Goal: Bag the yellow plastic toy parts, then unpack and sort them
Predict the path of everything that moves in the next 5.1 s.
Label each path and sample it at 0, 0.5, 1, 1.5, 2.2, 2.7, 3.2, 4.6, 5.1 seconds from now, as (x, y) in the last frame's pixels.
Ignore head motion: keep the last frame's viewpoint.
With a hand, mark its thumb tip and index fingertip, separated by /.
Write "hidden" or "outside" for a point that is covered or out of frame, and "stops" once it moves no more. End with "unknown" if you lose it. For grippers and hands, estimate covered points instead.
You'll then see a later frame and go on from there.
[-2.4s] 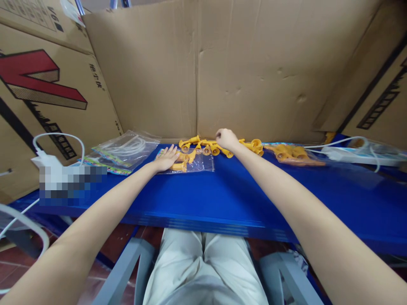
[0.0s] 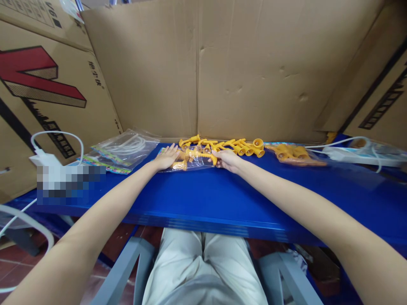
yellow plastic toy horn: (203, 157) (198, 156) (193, 160) (182, 159) hidden hidden hidden hidden hidden
yellow plastic toy horn: hidden hidden hidden hidden hidden (241, 149) (242, 150) (215, 162) (201, 159)
left hand: (179, 151)/(177, 146) (177, 148)/(177, 145) (180, 149)/(176, 145) (176, 145)/(177, 145) (184, 148)/(182, 146) (183, 148)/(182, 147) (180, 146)/(180, 145) (178, 142)/(178, 145) (175, 139)/(182, 143)
right hand: (211, 152)/(209, 156) (205, 151)/(203, 155) (197, 159)/(201, 162) (192, 159)/(191, 157) (204, 153)/(206, 156) (233, 145)/(233, 146) (235, 153)/(236, 151) (221, 167)/(220, 165) (207, 162)/(205, 162)

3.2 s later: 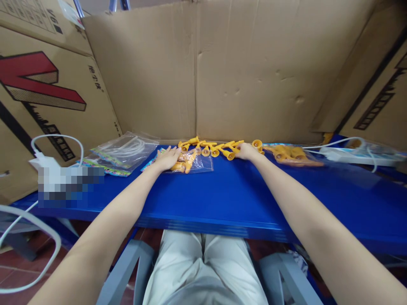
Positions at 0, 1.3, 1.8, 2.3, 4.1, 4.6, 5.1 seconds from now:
clear plastic bag: (184, 162) (183, 162) (185, 162) (187, 163) (182, 165) (193, 170) (209, 173)
yellow plastic toy horn: (241, 151) (215, 163) (201, 161) (191, 160) hidden hidden hidden
left hand: (179, 148)/(179, 147) (177, 145)/(177, 147) (174, 141)/(181, 145) (180, 140)/(187, 146) (178, 151)/(180, 152) (188, 155)/(183, 158) (210, 156)/(205, 157)
right hand: (233, 154)/(235, 152) (220, 168)/(219, 167) (206, 164)/(205, 163) (197, 163)/(195, 161) (197, 146)/(196, 157) (215, 155)/(218, 159) (226, 155)/(233, 159)

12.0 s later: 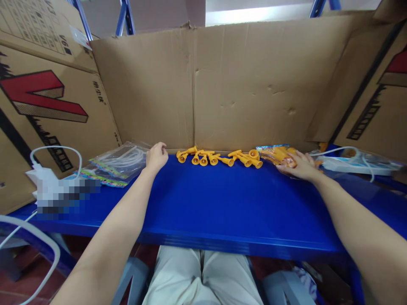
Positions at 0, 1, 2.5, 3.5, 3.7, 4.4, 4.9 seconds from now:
clear plastic bag: (125, 162) (131, 164) (140, 162) (153, 162) (154, 162) (153, 162) (165, 160)
left hand: (164, 151)/(167, 147) (160, 168)/(161, 163) (165, 166)/(173, 159) (181, 165)/(175, 169) (184, 161)/(170, 165) (181, 163)/(179, 166) (177, 168)/(183, 167)
right hand: (278, 164)/(287, 154) (193, 159)/(190, 150) (206, 163)/(206, 159) (214, 162)/(213, 161) (213, 162)/(213, 161) (204, 160)/(202, 153) (202, 161)/(200, 156)

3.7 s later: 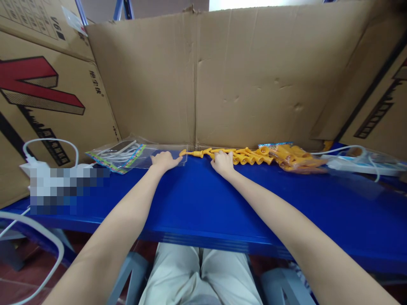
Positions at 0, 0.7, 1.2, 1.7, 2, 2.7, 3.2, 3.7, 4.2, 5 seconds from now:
clear plastic bag: (154, 158) (153, 158) (165, 156) (173, 156) (177, 158) (188, 159) (196, 159) (198, 162) (196, 164) (192, 163)
yellow plastic toy horn: (193, 153) (196, 150) (195, 154) (197, 159) (195, 163) (183, 160) (187, 161) (184, 163) (178, 167) (179, 170)
left hand: (184, 157)/(170, 161) (182, 159)/(179, 162) (178, 164)/(184, 163) (187, 159)/(193, 159) (185, 154)/(189, 151) unknown
right hand: (214, 159)/(215, 158) (205, 156)/(203, 149) (203, 158)/(201, 153) (198, 163)/(194, 158) (197, 168)/(194, 164) (193, 163)/(188, 157) (193, 165)/(191, 163) (191, 169)/(187, 165) (184, 168)/(179, 167) (222, 162)/(218, 160)

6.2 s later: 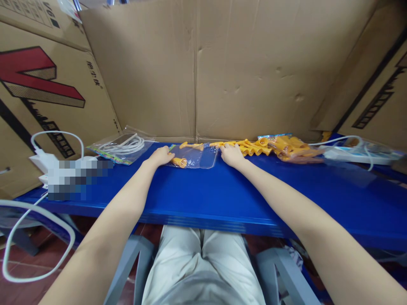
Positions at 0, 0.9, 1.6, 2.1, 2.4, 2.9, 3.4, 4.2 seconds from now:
yellow plastic toy horn: (224, 145) (231, 143) (208, 159) (191, 153) (187, 149) stops
left hand: (173, 154)/(169, 154) (173, 153)/(173, 150) (176, 153)/(178, 150) (179, 152)/(180, 152) (179, 153)/(182, 149) (179, 152)/(178, 147) stops
right hand: (223, 152)/(221, 150) (234, 144)/(236, 143) (214, 160)/(212, 159) (193, 154)/(192, 153) (189, 152)/(188, 151) (200, 158)/(194, 154) (222, 141)/(223, 135) (229, 148)/(226, 147)

